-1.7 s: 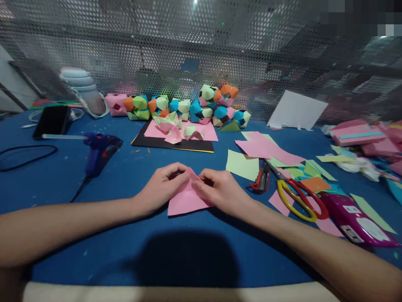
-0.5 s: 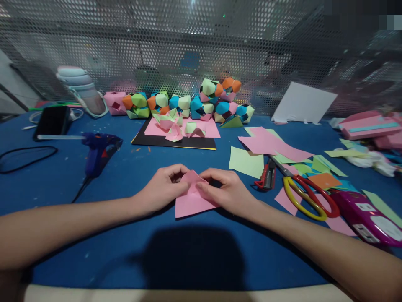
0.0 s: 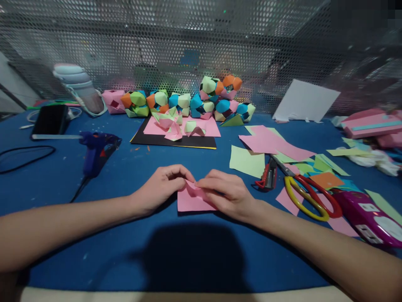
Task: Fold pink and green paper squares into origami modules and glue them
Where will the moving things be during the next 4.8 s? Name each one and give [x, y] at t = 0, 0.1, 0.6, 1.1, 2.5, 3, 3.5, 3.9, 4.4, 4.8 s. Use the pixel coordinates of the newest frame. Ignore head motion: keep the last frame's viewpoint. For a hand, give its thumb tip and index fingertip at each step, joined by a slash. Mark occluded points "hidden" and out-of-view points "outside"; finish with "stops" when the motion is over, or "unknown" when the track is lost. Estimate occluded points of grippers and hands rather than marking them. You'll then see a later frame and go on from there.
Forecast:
left hand: [184, 185]/[192, 183] [184, 185]/[192, 184] [185, 185]/[193, 186] [192, 190]/[195, 190] [201, 191]/[195, 189] [196, 189]/[195, 189] [196, 179]/[201, 183] [199, 182]/[204, 181] [197, 184]/[201, 187] [197, 179]/[203, 184]
right hand: [206, 189]/[194, 189] [206, 190]/[195, 189] [205, 191]/[198, 190] [204, 191]/[201, 195] [203, 195]/[198, 196] [198, 188]/[198, 198] [204, 180]/[200, 185] stops

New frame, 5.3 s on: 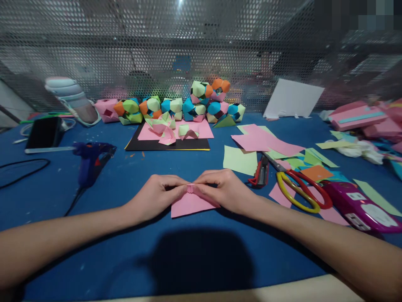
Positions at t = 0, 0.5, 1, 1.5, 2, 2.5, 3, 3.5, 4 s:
pink origami paper: [191, 202] [190, 207] [189, 204] [188, 205] [191, 192] [191, 182] [192, 186] [190, 190] [189, 195]
left hand: [190, 187]/[196, 191] [190, 190]/[191, 196] [190, 187]/[190, 191] [189, 188]/[186, 194] [182, 186]/[177, 185] [182, 183]/[175, 184] [184, 183]/[175, 184] [184, 184]/[174, 184] [185, 188]/[175, 187]
right hand: [193, 188]/[190, 193] [193, 192]/[190, 195] [194, 188]/[188, 190] [193, 184]/[189, 191] [197, 183]/[193, 166] [195, 176]/[198, 175] [197, 173]/[197, 175] [201, 180]/[186, 179] [194, 185]/[184, 180]

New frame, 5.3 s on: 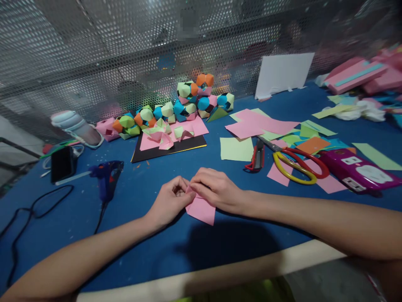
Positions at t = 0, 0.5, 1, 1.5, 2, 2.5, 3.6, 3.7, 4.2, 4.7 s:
pink origami paper: [201, 207] [200, 202] [202, 204] [203, 206] [198, 192] [198, 192] [190, 186] [189, 187] stops
left hand: [197, 191]/[188, 196] [197, 189]/[186, 191] [199, 191]/[190, 192] [197, 192]/[190, 193] [193, 185]/[185, 183] [191, 183]/[189, 186] [191, 181]/[184, 182] [191, 181]/[185, 182] [193, 182]/[192, 182] [192, 178]/[191, 183]
right hand: [193, 185]/[190, 189] [195, 186]/[186, 186] [196, 186]/[193, 190] [194, 186]/[191, 191] [196, 182]/[196, 186] [197, 180]/[195, 182] [198, 177]/[195, 181] [196, 181]/[191, 183] [194, 181]/[192, 182] [193, 186]/[186, 179]

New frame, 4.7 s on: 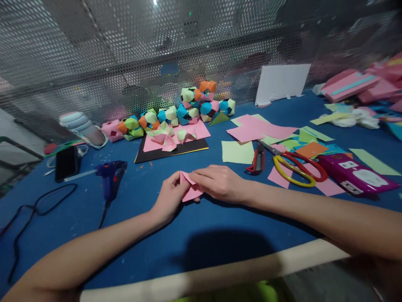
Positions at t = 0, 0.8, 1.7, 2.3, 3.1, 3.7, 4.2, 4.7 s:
pink origami paper: [191, 188] [189, 187] [195, 191] [199, 194] [203, 193] [203, 190] [198, 185] [197, 185]
left hand: [195, 178]/[194, 183] [189, 176]/[190, 182] [192, 178]/[195, 181] [194, 180]/[196, 180] [198, 184]/[198, 186] [199, 185]/[195, 185] [195, 178]/[199, 176] [195, 179]/[197, 180]
right hand: [196, 185]/[190, 179] [197, 185]/[188, 178] [200, 179]/[198, 186] [199, 183]/[201, 186] [201, 183]/[201, 186] [200, 179]/[198, 184] [201, 177]/[203, 187] [201, 176]/[202, 187]

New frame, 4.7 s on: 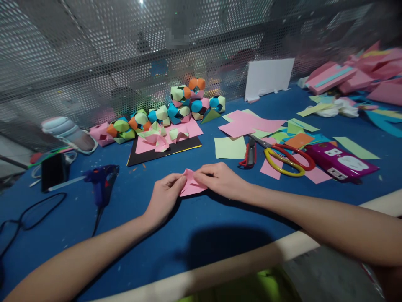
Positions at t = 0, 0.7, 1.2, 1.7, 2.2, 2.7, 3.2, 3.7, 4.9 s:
pink origami paper: [192, 184] [191, 183] [190, 187] [191, 188] [192, 194] [196, 192] [198, 195] [196, 187] [196, 200]
left hand: [189, 178]/[191, 179] [186, 176]/[192, 177] [187, 178]/[190, 181] [189, 180]/[191, 178] [189, 183]/[191, 185] [191, 183]/[189, 184] [193, 185]/[195, 186] [192, 184]/[190, 187] [192, 193]/[185, 193]
right hand: [194, 175]/[197, 186] [197, 175]/[195, 186] [196, 179]/[193, 187] [195, 180]/[196, 188] [194, 182]/[195, 187] [194, 182]/[190, 184] [196, 185]/[195, 188] [199, 182]/[204, 190] [190, 188]/[185, 190]

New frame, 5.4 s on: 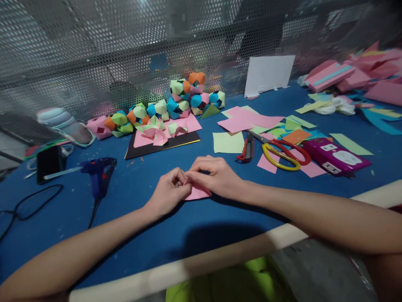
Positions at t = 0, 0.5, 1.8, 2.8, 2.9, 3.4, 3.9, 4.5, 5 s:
pink origami paper: [197, 192] [186, 177] [188, 177] [190, 187] stops
left hand: [190, 185]/[183, 187] [186, 174]/[180, 170] [185, 170]/[185, 174] [188, 172]/[191, 175] [188, 172]/[191, 175] [187, 170]/[191, 173] [189, 172]/[191, 178] stops
right hand: [188, 172]/[190, 180] [192, 172]/[196, 178] [194, 167]/[195, 175] [189, 173]/[192, 180] [189, 173]/[191, 180] [190, 172]/[192, 179] [193, 171]/[193, 175] stops

